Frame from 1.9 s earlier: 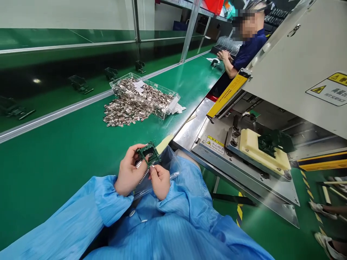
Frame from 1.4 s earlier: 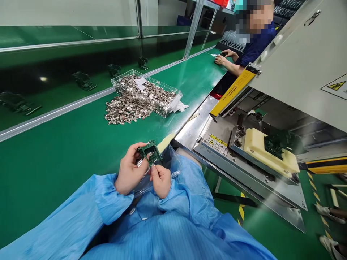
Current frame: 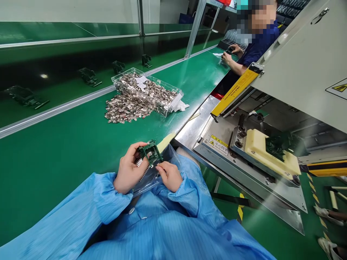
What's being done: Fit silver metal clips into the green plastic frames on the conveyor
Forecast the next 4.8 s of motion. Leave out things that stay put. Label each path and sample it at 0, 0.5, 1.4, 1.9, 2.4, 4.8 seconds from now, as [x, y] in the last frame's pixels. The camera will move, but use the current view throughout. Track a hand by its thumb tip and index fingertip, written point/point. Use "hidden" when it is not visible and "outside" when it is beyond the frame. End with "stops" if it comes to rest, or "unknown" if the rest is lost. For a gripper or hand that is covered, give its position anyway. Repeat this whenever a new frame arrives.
green plastic frame: [151, 154] [147, 150] [149, 151] [147, 152] [190, 174] [305, 137]
left hand: [148, 156]/[146, 144] [147, 153]/[143, 143] [144, 157]/[142, 145] [145, 159]/[142, 147] [182, 175]/[186, 152] unknown
right hand: [158, 165]/[155, 172] [166, 158]/[161, 155] [149, 152]/[149, 154] [147, 151]/[156, 148] [207, 219]/[209, 162] [293, 195]/[299, 188]

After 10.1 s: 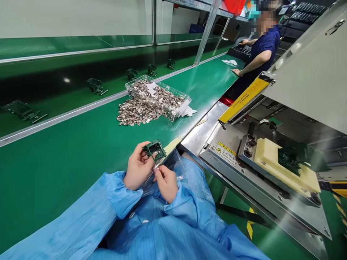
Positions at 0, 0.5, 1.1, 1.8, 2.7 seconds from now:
right hand: [154, 168]/[153, 175] [156, 166]/[156, 176] [155, 169]/[155, 180] [175, 165]/[169, 161] [157, 156]/[158, 158]

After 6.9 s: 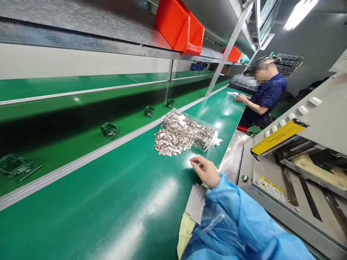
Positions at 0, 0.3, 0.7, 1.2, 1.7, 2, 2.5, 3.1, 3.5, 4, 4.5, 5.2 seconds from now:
green plastic frame: hidden hidden [151, 188] [148, 185] [196, 202] [201, 206] [197, 210] [209, 215] [199, 186] [206, 191] [205, 188] [210, 191]
right hand: [192, 162]/[190, 163] [181, 152]/[180, 152] [179, 153]/[179, 153] [195, 165]/[192, 164] [206, 203]/[204, 205] [205, 208]/[205, 209] [202, 209]/[203, 207] [213, 214]/[216, 213] [221, 206]/[215, 208] [202, 212]/[205, 219] [212, 205]/[208, 221] [229, 209]/[220, 205]

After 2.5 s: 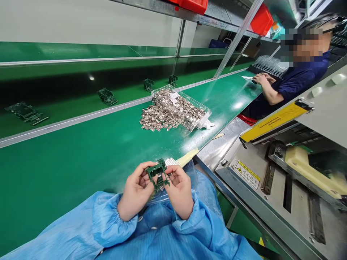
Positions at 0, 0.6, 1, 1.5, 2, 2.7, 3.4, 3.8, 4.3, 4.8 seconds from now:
green plastic frame: [158, 175] [166, 180] [167, 156] [176, 163] [175, 161] [178, 163] [176, 163] [178, 165] stops
left hand: [159, 178]/[156, 166] [168, 183]/[164, 171] [173, 165]/[165, 154] [179, 166]/[171, 156] [176, 165]/[174, 154] [181, 167]/[174, 156] [177, 167]/[173, 156] [177, 168]/[173, 157] [177, 169]/[173, 159] [179, 172]/[175, 161]
right hand: [162, 175]/[165, 174] [170, 180]/[175, 180] [186, 178]/[183, 180] [168, 180]/[169, 186] [177, 175]/[172, 188] [192, 181]/[187, 178] [193, 178]/[192, 175] [192, 173]/[190, 173] [178, 165]/[177, 168] [183, 166]/[186, 163]

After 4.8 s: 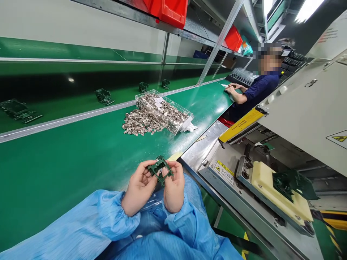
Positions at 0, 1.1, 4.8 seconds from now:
green plastic frame: [160, 170] [260, 228] hidden
left hand: [160, 175]/[156, 164] [237, 209]/[241, 187] outside
right hand: [164, 169]/[167, 165] outside/[271, 214] [130, 133]/[133, 129]

